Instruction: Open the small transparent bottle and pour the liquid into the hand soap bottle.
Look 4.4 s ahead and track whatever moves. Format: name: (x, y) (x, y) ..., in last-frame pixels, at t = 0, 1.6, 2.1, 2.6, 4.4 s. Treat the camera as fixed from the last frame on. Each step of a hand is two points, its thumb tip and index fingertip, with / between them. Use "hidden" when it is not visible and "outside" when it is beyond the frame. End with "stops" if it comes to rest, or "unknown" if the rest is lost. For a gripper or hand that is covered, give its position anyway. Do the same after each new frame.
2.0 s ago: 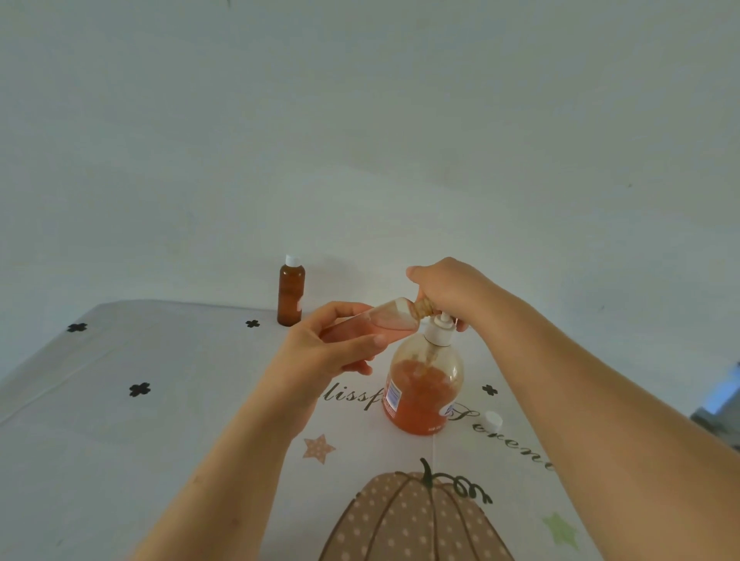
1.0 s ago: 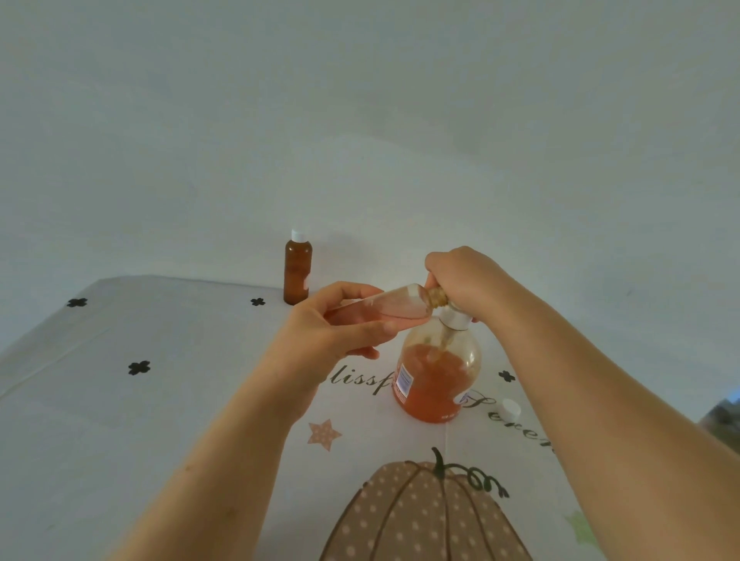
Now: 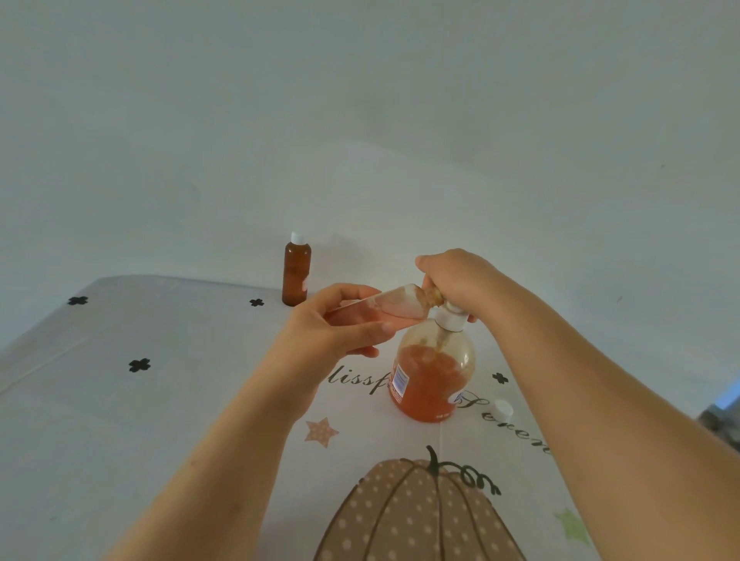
right hand: (433, 270)/(425, 278) (433, 278)/(425, 290) (436, 277)/(432, 304) (430, 270)/(427, 284) (435, 285)/(427, 306)

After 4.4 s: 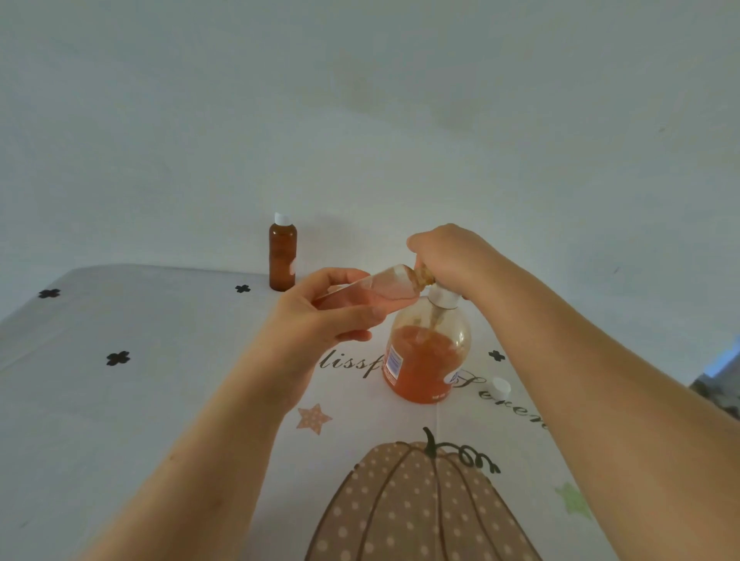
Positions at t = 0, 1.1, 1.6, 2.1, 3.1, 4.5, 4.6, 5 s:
right hand: (428, 261)/(419, 283) (429, 246)/(428, 275) (423, 253)/(415, 275) (414, 237)/(422, 277) (418, 249)/(415, 281) (423, 258)/(417, 283) (420, 251)/(420, 280) (416, 235)/(426, 273)

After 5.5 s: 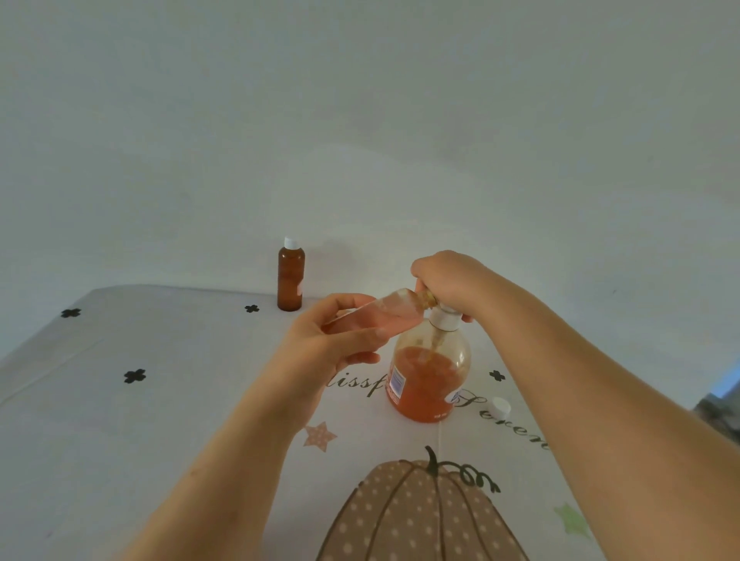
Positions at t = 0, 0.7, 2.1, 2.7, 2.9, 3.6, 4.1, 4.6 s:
right hand: (426, 279)/(415, 288) (429, 275)/(427, 302) (421, 264)/(422, 292) (424, 276)/(421, 293) (411, 274)/(414, 298) (411, 250)/(421, 294) (424, 270)/(419, 284) (426, 276)/(421, 288)

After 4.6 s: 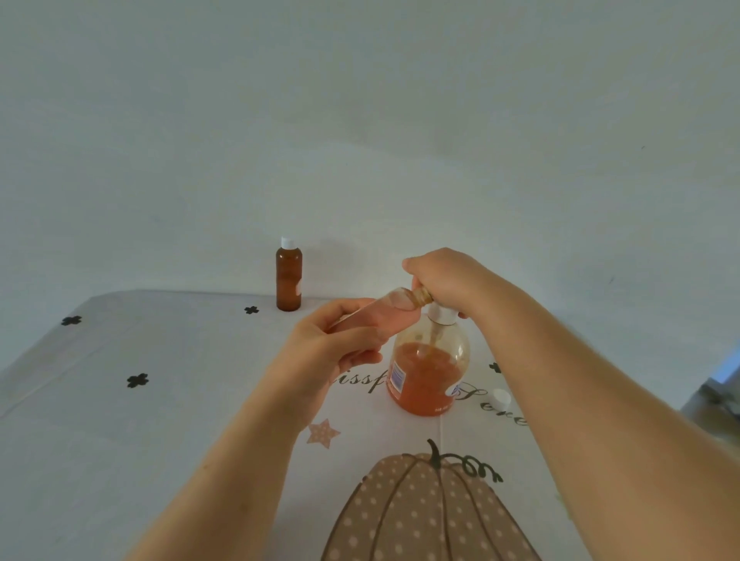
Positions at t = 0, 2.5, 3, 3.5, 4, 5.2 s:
left hand: (380, 338)/(383, 314) (386, 339)/(384, 310) (386, 338)/(384, 308) (393, 336)/(387, 305) (394, 344)/(383, 311) (388, 336)/(383, 305)
right hand: (422, 271)/(419, 283) (425, 280)/(416, 295) (424, 274)/(415, 292) (434, 263)/(425, 271) (427, 282)/(418, 289) (486, 234)/(467, 236)

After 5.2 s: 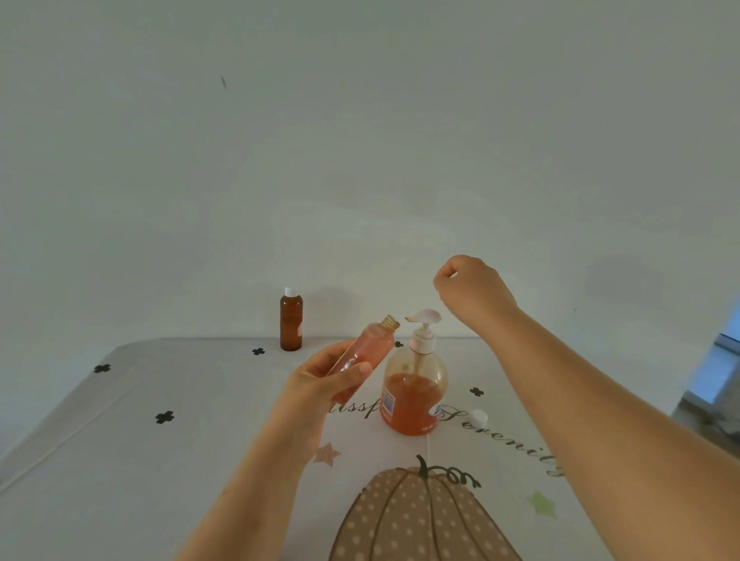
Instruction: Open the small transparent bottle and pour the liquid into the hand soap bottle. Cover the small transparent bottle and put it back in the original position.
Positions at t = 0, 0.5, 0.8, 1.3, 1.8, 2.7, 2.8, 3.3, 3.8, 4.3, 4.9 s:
small transparent bottle: (361, 357) (397, 398) (411, 415) (410, 416) (399, 423) (384, 429) (384, 431) (371, 425) (353, 410) (317, 381) (318, 324)
small white bottle cap: (479, 418) (479, 418) (476, 419) (474, 368) (442, 392) (423, 394) (420, 395) (406, 394) (385, 384) (337, 338) (324, 292)
left hand: (376, 365)/(372, 341) (408, 421)/(398, 387) (425, 433)/(416, 396) (424, 428)/(418, 395) (413, 438)/(408, 399) (389, 435)/(397, 419) (383, 438)/(394, 422) (374, 426)/(385, 410) (359, 423)/(356, 387) (331, 381)/(311, 369) (279, 328)/(270, 311)
right hand: (451, 280)/(437, 281) (474, 393)/(471, 377) (480, 415)/(469, 399) (474, 368)/(466, 354) (435, 388)/(432, 384) (431, 407)/(409, 390) (425, 407)/(406, 389) (400, 379)/(395, 382) (374, 372)/(381, 382) (315, 357)/(328, 347) (314, 303)/(327, 290)

